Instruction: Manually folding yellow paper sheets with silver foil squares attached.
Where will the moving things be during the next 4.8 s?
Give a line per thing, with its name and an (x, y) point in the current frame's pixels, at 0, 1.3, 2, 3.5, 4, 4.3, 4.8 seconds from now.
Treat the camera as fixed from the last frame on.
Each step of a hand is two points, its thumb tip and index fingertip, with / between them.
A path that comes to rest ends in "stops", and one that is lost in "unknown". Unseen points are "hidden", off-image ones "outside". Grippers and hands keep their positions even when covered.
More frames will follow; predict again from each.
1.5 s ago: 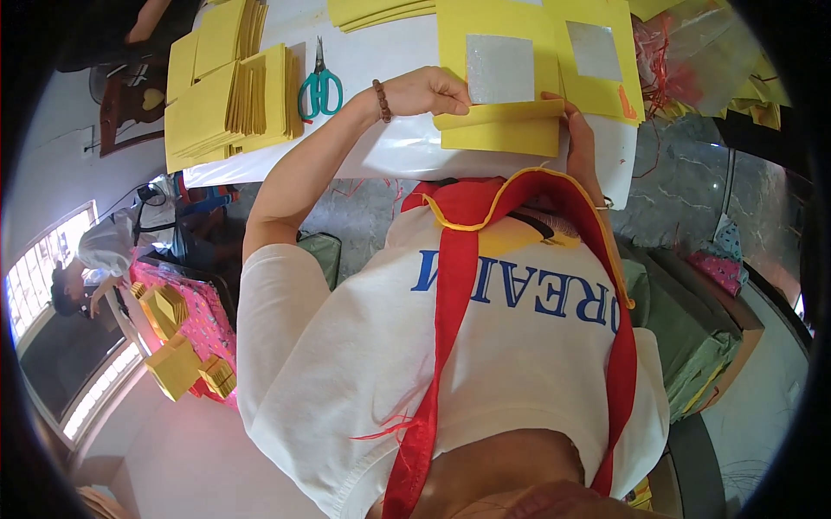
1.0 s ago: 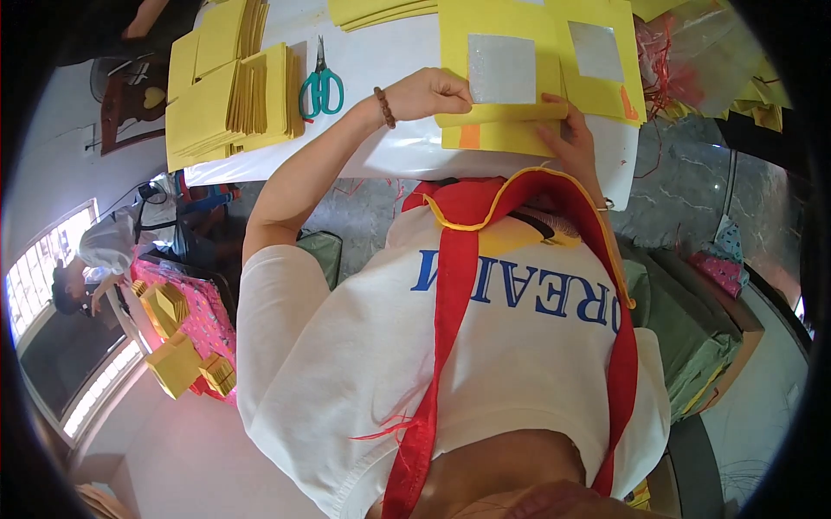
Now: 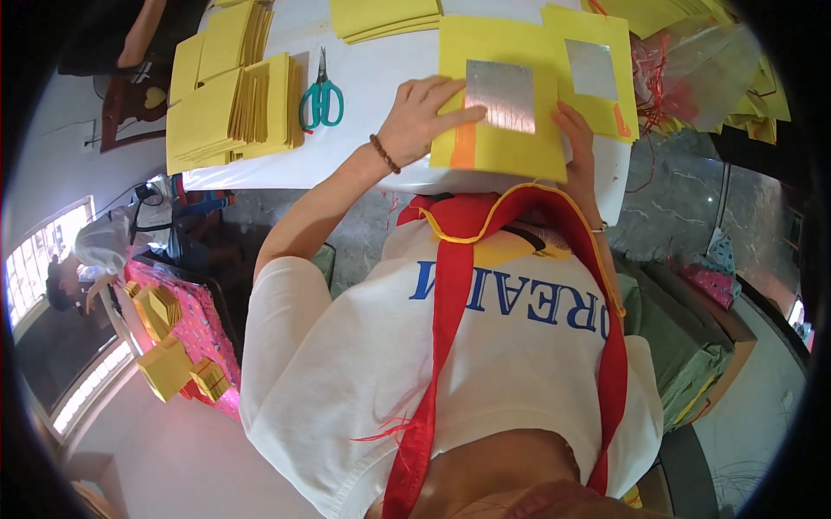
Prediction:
yellow paper sheets with silver foil: (500, 99) (498, 97) (501, 93) (506, 78) (516, 94) (512, 92) outside
left hand: (448, 122)/(480, 110) (463, 101)/(456, 93) (455, 85)/(438, 57) (477, 138)/(496, 106) (468, 121)/(502, 102) (471, 113)/(498, 93) (370, 22)/outside
right hand: (541, 143)/(552, 114) (527, 117)/(542, 92) (528, 112)/(538, 95) (476, 159)/(484, 127) (510, 133)/(513, 104) (535, 123)/(519, 101) (574, 142)/(571, 115)

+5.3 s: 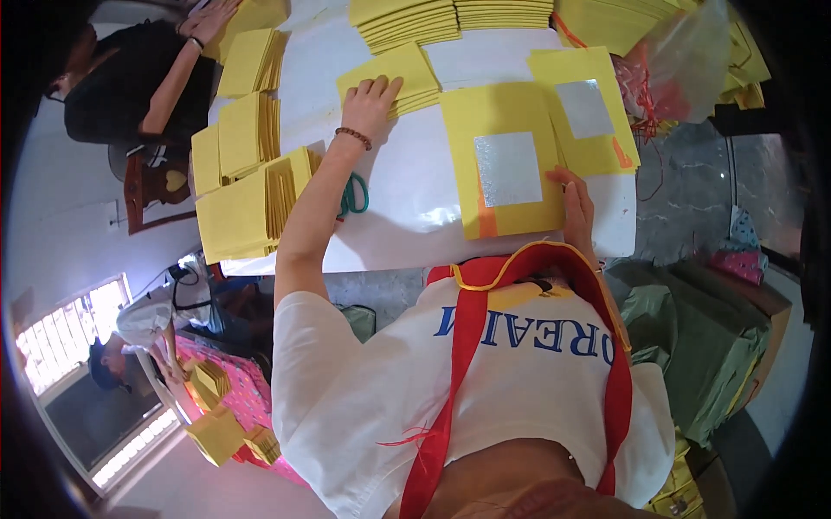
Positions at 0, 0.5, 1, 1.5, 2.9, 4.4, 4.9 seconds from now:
left hand: (386, 100)/(399, 81) (387, 116)/(392, 75) (485, 237)/(495, 212) (479, 209)/(477, 205) (464, 185)/(476, 159) (526, 194)/(527, 148) (525, 206)/(530, 162)
right hand: (569, 185)/(555, 171) (553, 189)/(554, 168) (539, 189)/(536, 179) (572, 166)/(538, 170) (545, 195)/(543, 168) (538, 180)/(541, 152) (530, 225)/(531, 193)

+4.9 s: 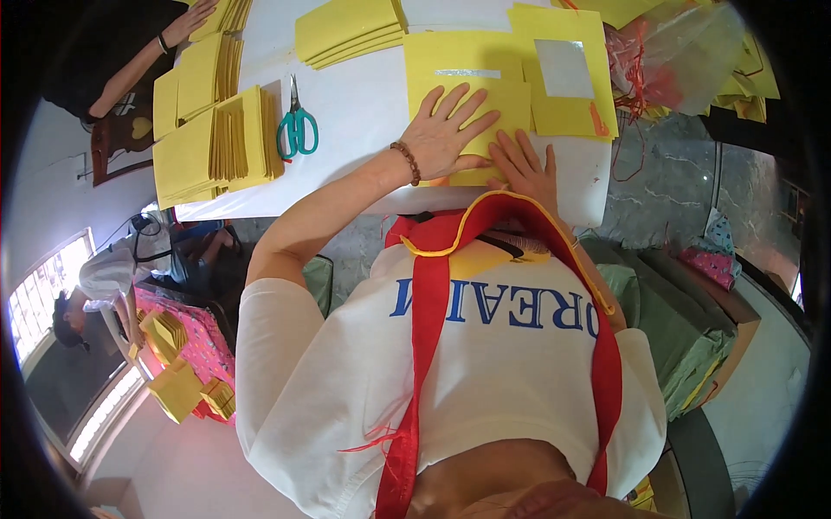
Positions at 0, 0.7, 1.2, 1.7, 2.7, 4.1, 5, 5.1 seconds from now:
yellow paper sheets with silver foil: (473, 119) (350, 14) (349, 17) (345, 20) (337, 36) stops
yellow paper sheets with silver foil: hidden (467, 107) (467, 107) (467, 107) (466, 106) (468, 142) (464, 117) (466, 117)
left hand: (485, 160)/(496, 114) (352, 30)/outside (353, 46)/(369, 24) (351, 57)/(365, 19) (439, 149)/(440, 147) (404, 167)/(445, 156) (428, 119)/(410, 82) (425, 118)/(406, 82)
right hand: (488, 181)/(493, 148) (543, 152)/(539, 130) (525, 153)/(520, 137) (499, 161)/(497, 149) (536, 138)/(506, 139) (512, 164)/(519, 139) (504, 132)/(515, 104) (505, 133)/(516, 105)

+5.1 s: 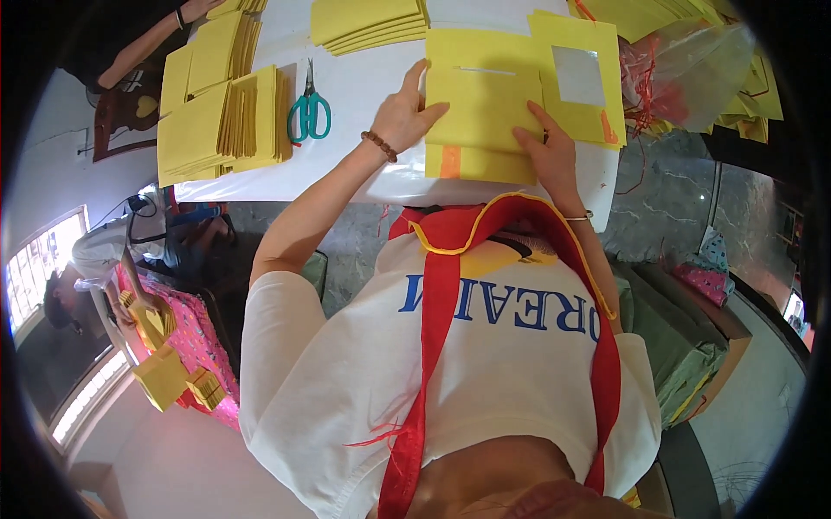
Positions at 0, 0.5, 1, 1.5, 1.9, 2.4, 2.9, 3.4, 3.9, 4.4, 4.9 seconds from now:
yellow paper sheets with silver foil: (484, 110) (484, 115) (484, 113) outside (370, 2) (370, 2) (366, 4) (364, 22) stops
left hand: (442, 110)/(424, 73) (497, 161)/(503, 115) (492, 152)/(508, 120) (361, 12)/outside (367, 22)/(389, 3) (374, 46)/(389, 7) (370, 38)/outside (449, 182)/(470, 152) (450, 159)/(451, 155) (446, 145)/(446, 146) (443, 151)/(456, 130)
right hand: (519, 131)/(531, 105) (514, 146)/(532, 116) (507, 168)/(515, 133) (549, 156)/(546, 133) (542, 155)/(537, 139) (534, 153)/(532, 139) (533, 149)/(534, 133) (519, 146)/(516, 134) (545, 129)/(523, 130) (550, 130)/(525, 129) (524, 147)/(525, 128)

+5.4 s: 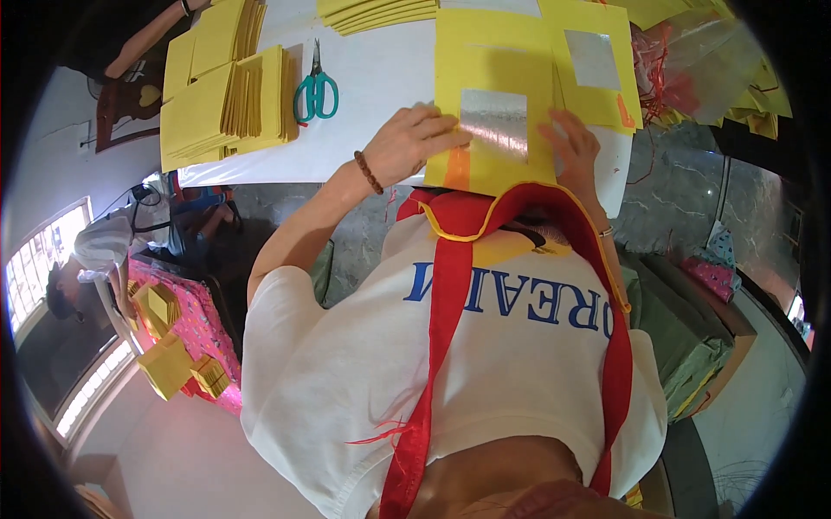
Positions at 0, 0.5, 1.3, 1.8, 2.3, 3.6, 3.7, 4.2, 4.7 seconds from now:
yellow paper sheets with silver foil: (493, 122) (498, 96) (493, 96) (494, 97) (492, 93) outside outside outside outside
left hand: (431, 144)/(466, 132) (455, 100)/(445, 106) (444, 82)/(423, 43) (506, 148)/(521, 106) (503, 144)/(519, 104) (374, 7)/outside (372, 20)/outside (383, 25)/outside (438, 104)/(457, 81)
right hand: (542, 148)/(552, 123) (532, 113)/(540, 95) (523, 113)/(535, 88) (522, 119)/(532, 94) (508, 161)/(518, 120) (575, 131)/(553, 123) (572, 134)/(554, 123) (557, 127)/(548, 117) (545, 124)/(540, 115)

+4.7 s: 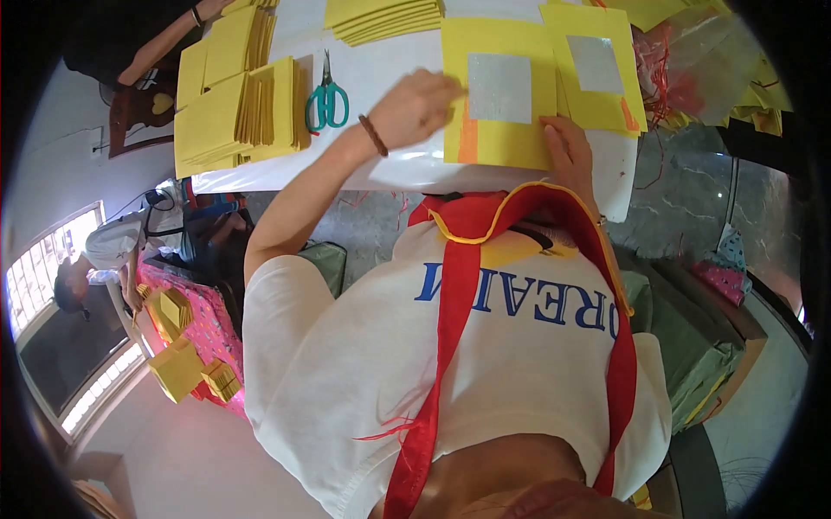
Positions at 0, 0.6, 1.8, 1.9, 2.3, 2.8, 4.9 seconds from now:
yellow paper sheets with silver foil: (499, 88) (499, 89) (498, 87) (499, 87) (502, 83) (501, 129) (499, 106)
left hand: (446, 113)/(464, 90) (461, 143)/(463, 136) (452, 130)/(456, 134) (455, 129)/(459, 133) (450, 118)/(471, 97) (449, 148)/(459, 136) (503, 144)/(517, 108)
right hand: (551, 131)/(546, 122) (559, 123)/(547, 117) (560, 129)/(546, 120) (545, 136)/(543, 121) (545, 134)/(547, 118) (532, 164)/(532, 143) (518, 164)/(518, 131)

